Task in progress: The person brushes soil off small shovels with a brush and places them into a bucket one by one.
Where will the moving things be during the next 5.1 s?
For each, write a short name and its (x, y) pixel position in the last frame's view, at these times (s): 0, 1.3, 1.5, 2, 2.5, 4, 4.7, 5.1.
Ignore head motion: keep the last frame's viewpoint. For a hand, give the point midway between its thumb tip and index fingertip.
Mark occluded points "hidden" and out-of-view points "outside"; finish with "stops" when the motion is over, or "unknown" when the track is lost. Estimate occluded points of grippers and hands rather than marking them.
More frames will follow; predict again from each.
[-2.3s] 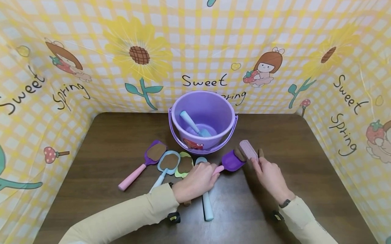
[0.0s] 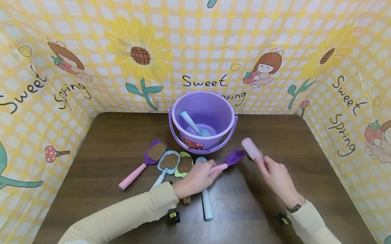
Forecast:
pink scrubbing brush: (254, 152) (244, 157) (247, 157) (243, 158) (245, 157) (247, 157) (259, 154) (258, 154)
purple shovel with pink handle: (226, 165) (227, 165) (227, 166) (226, 167) (227, 165) (229, 169) (233, 165) (234, 156)
left hand: (212, 170) (213, 173) (214, 174) (212, 175) (215, 175) (215, 177) (213, 170) (213, 158)
right hand: (252, 164) (243, 168) (245, 167) (241, 169) (243, 168) (246, 168) (256, 165) (256, 164)

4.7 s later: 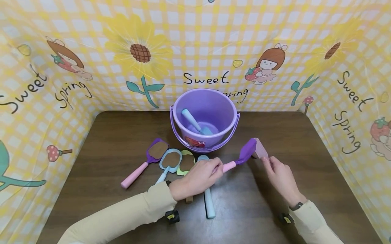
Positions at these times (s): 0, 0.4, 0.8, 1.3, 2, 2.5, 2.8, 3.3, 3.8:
purple shovel with pink handle: (235, 163) (236, 154) (218, 121) (203, 119) (197, 126) (196, 128) (195, 129) (196, 125) (196, 125)
left hand: (215, 168) (215, 157) (198, 126) (186, 119) (189, 116) (183, 117) (181, 118) (187, 125) (203, 160)

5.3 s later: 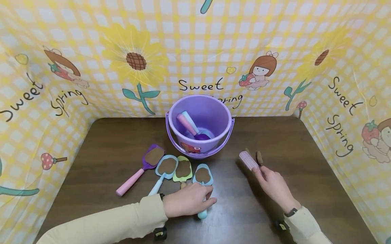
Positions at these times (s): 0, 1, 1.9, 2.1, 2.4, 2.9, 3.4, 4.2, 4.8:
pink scrubbing brush: (251, 163) (250, 164) (243, 164) (240, 165) (233, 169) (234, 166) (231, 168) (234, 166) (236, 164)
light blue pointed shovel: (203, 188) (212, 184) (214, 176) (215, 175) (217, 173) stops
left hand: (205, 198) (203, 184) (205, 178) stops
right hand: (248, 172) (247, 173) (243, 174) (239, 175) (232, 178) (232, 176) (231, 176) (233, 176) (235, 173)

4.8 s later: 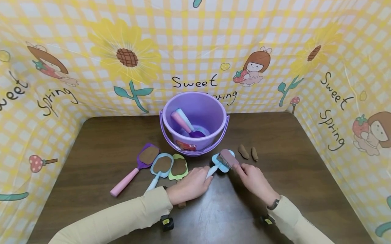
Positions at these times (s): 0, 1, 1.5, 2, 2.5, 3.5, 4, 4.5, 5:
pink scrubbing brush: (232, 161) (228, 164) (234, 159) (233, 158) (237, 156) (241, 155) (246, 152) (228, 164) (232, 161)
right hand: (231, 170) (228, 172) (232, 169) (232, 168) (235, 166) (240, 165) (244, 162) (228, 173) (232, 170)

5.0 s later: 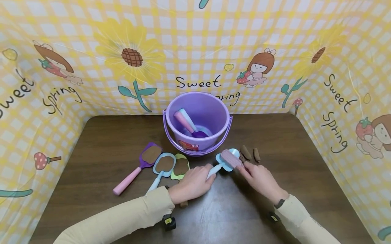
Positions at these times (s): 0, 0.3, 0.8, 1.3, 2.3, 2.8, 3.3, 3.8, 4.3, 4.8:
pink scrubbing brush: (234, 161) (236, 160) (231, 164) (234, 161) (239, 159) (245, 154) (239, 160) (235, 159) (239, 157) (240, 157)
right hand: (234, 170) (235, 170) (232, 172) (234, 170) (239, 169) (245, 166) (239, 170) (234, 170) (237, 168) (237, 168)

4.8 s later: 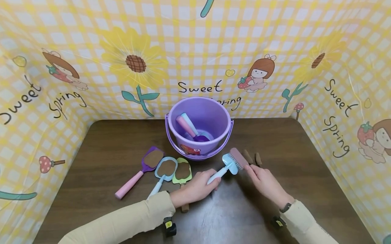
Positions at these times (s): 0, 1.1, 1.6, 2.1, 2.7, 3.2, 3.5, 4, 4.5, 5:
pink scrubbing brush: (242, 161) (243, 163) (248, 159) (250, 158) (254, 154) (253, 156) (252, 157) (251, 159) stops
light blue pointed shovel: (222, 171) (223, 170) (224, 173) (226, 175) (215, 131) (197, 123) (193, 127) (192, 130) stops
left hand: (213, 179) (210, 174) (211, 176) (211, 177) (198, 136) (183, 123) (182, 126) (184, 128) (185, 125) (183, 124)
right hand: (239, 171) (240, 174) (242, 171) (246, 168) (251, 165) (252, 167) (250, 168) (249, 169) stops

